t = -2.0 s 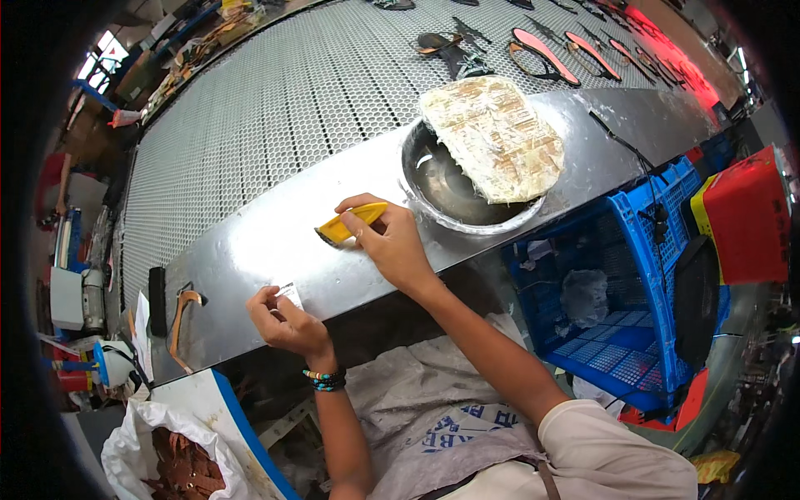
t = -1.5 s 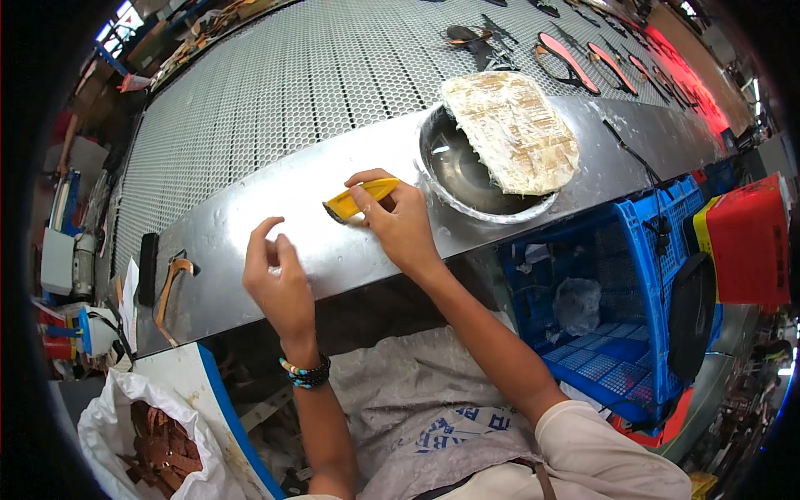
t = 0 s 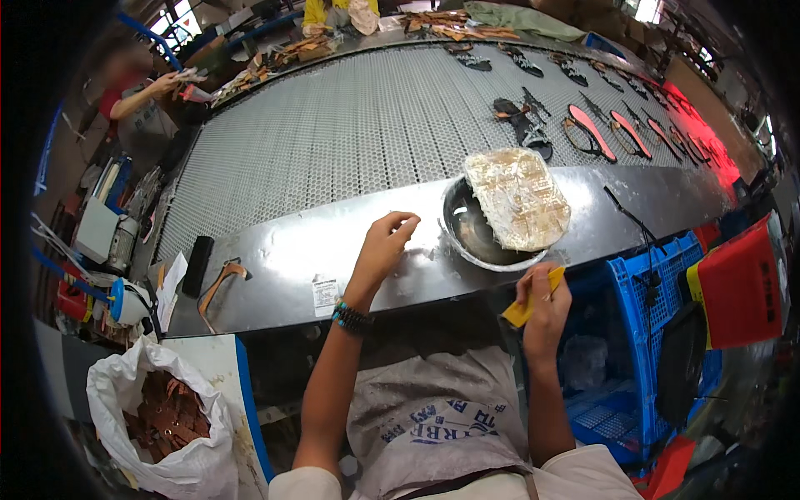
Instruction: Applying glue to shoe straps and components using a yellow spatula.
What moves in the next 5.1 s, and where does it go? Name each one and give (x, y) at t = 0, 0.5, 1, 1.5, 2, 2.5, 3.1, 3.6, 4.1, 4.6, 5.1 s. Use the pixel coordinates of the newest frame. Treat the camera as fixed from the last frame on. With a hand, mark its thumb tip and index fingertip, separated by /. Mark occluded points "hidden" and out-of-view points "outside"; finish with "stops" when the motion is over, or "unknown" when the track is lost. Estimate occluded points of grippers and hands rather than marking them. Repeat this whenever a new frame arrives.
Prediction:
yellow glue spatula brush: (532, 296) (536, 296) (523, 292) (513, 295) (503, 298) (481, 308) (471, 317) (465, 317) (473, 305) (461, 311) (404, 284)
metal glue bowl: (498, 219) (498, 219) (498, 219) (493, 219) (478, 221) (462, 230) (468, 230) (483, 231) (496, 223) stops
tape-wrapped cardboard lid: (518, 197) (518, 197) (518, 197) (511, 195) (494, 195) (489, 207) (502, 214) (516, 221) (529, 220) stops
left hand: (413, 219)/(418, 224) (434, 218)/(434, 223) (435, 220)/(435, 228) (436, 237)/(434, 240) (398, 227)/(404, 230) (386, 215)/(389, 218) (395, 207)/(396, 208) (423, 224)/(421, 222) (339, 290)/(342, 289) (334, 429)/(344, 430) (297, 376)/(301, 386)
right hand: (543, 266)/(526, 282) (542, 261)/(525, 274) (521, 258)/(514, 274) (517, 259)/(509, 274) (509, 261)/(500, 274) (476, 272)/(472, 283) (479, 280)/(465, 284) (484, 279)/(466, 287) (490, 264)/(464, 264) (477, 261)/(445, 274) (424, 280)/(399, 274)

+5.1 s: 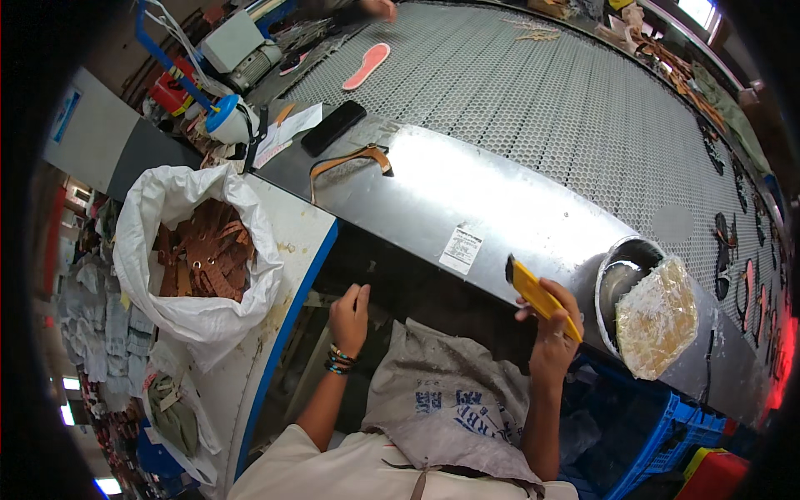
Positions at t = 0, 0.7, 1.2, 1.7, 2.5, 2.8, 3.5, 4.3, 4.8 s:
yellow glue spatula brush: (541, 297) (532, 253) (537, 256) (533, 254) (530, 261) stops
left hand: (363, 287)/(359, 298) (455, 252)/(444, 211) (458, 208)/(448, 173) (444, 220)/(444, 191) stops
right hand: (564, 312)/(541, 282) (549, 249)/(527, 235) (559, 254)/(534, 239) (551, 250)/(528, 238) (549, 254)/(524, 248) (552, 253)/(525, 247) (548, 250)/(522, 243) stops

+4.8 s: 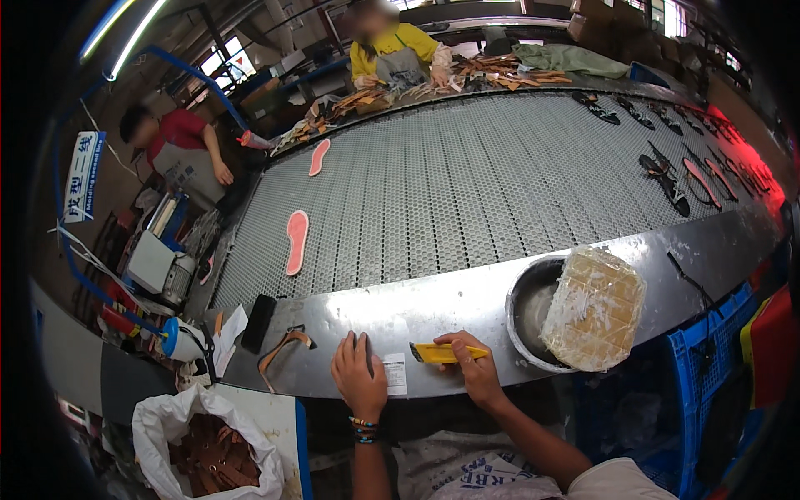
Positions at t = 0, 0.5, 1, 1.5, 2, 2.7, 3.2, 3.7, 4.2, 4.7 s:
yellow glue spatula brush: (448, 354) (448, 353) (448, 354) (447, 352) (448, 353) (448, 357) (508, 413) (587, 376) (556, 340) (645, 349)
tan sandal strap: hidden hidden hidden hidden hidden (464, 162) (482, 175) (463, 222) (495, 393) (485, 382)
right hand: (456, 339)/(437, 345) (457, 340)/(438, 346) (458, 338)/(439, 344) (455, 338)/(438, 345) (457, 338)/(438, 345) (459, 343)/(440, 350) (501, 424)/(497, 402) (580, 381)/(578, 361) (552, 338)/(553, 326) (644, 351)/(646, 345)

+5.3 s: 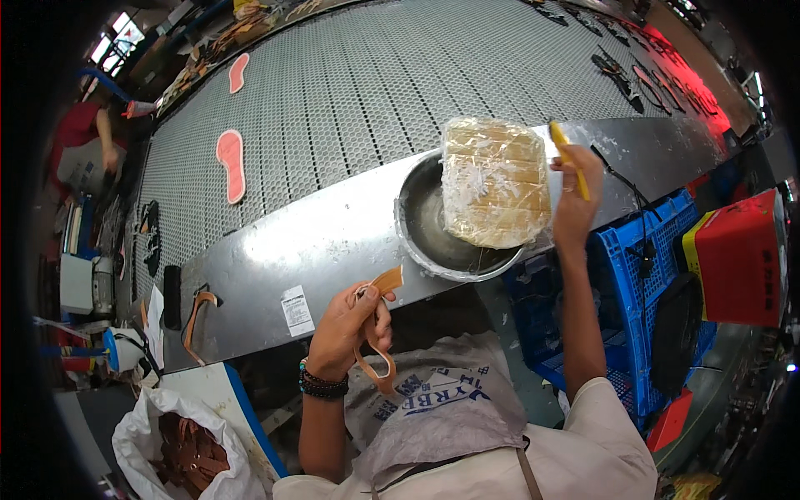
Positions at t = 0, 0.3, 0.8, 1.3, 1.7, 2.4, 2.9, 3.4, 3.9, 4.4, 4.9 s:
yellow glue spatula brush: (569, 159) (464, 233) (440, 249) (441, 246) (449, 246) (413, 256) (408, 251) (456, 287) (526, 194) (531, 169) (361, 314)
tape-wrapped cardboard lid: (495, 182) (473, 183) (473, 183) (473, 183) (473, 183) (473, 183) (473, 183) (473, 183) (473, 183) (470, 198) (420, 210)
tan sandal strap: (369, 332) (374, 315) (368, 313) (314, 305) (320, 308) (313, 274) (302, 270) (208, 185) stops
left hand: (372, 283)/(388, 299) (380, 268)/(385, 300) (378, 266)/(385, 296) (295, 251)/(327, 270) (273, 304)/(312, 298) (274, 242)/(296, 256) (272, 243)/(292, 250) (197, 173)/(204, 176) (403, 107)/(407, 99) (413, 148)/(412, 143) (257, 273)/(259, 273)
right hand: (566, 162)/(563, 148) (463, 231)/(457, 216) (435, 250)/(430, 234) (440, 243)/(437, 230) (451, 244)/(449, 230) (412, 255)/(410, 242) (416, 246)/(414, 236) (464, 285)/(460, 276) (536, 201)/(538, 186) (543, 172)/(541, 160) (374, 313)/(367, 302)

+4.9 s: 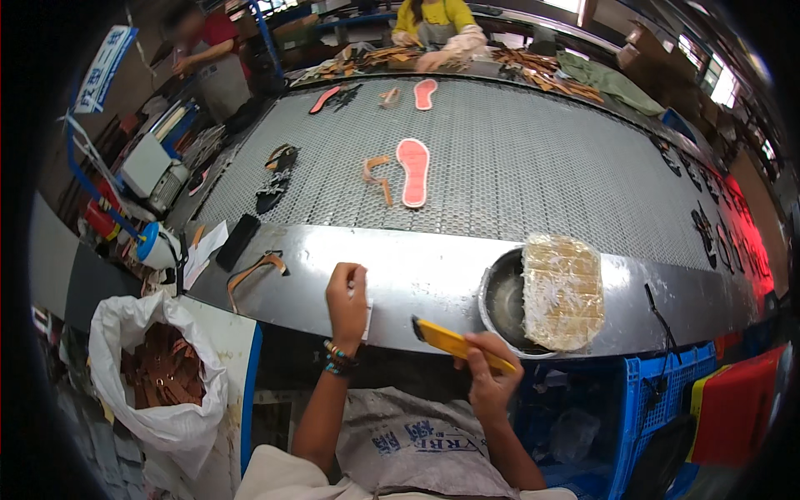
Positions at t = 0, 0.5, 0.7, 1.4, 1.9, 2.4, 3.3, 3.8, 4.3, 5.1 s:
yellow glue spatula brush: (460, 345) (433, 308) (428, 310) (427, 315) (425, 315) (425, 313) (433, 307) stops
left hand: (364, 271)/(364, 272) (353, 299)/(348, 322) (350, 301)/(347, 323) (350, 303)/(349, 324) (348, 300)/(348, 320) (345, 300)/(345, 322) (351, 295)/(352, 316) stops
right hand: (473, 349)/(468, 339) (445, 301)/(438, 297) (439, 303)/(432, 300) (436, 307)/(430, 305) (433, 306)/(428, 304) (432, 307)/(427, 306) (445, 295)/(439, 293) stops

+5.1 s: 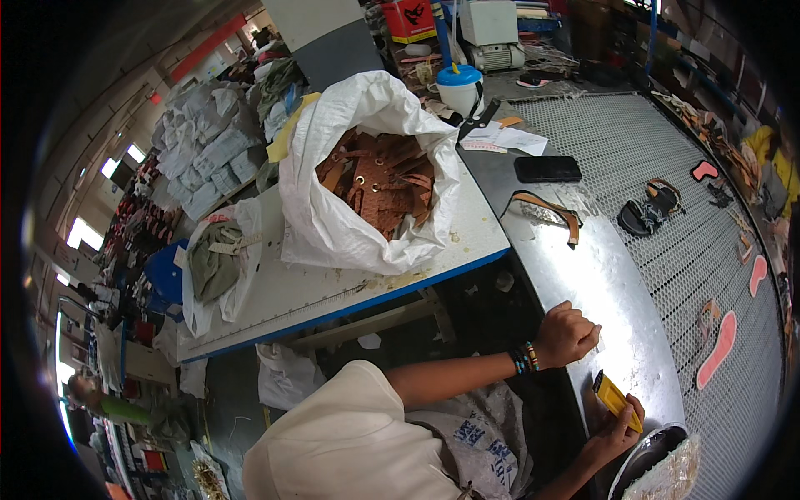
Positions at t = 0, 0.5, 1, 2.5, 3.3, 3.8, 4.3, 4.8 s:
right hand: (633, 405)/(628, 398) (630, 407)/(626, 399) (627, 407)/(624, 399) (614, 400)/(611, 391) (615, 400)/(612, 391) (621, 412)/(618, 405) (617, 401)/(613, 394) (619, 406)/(616, 398)

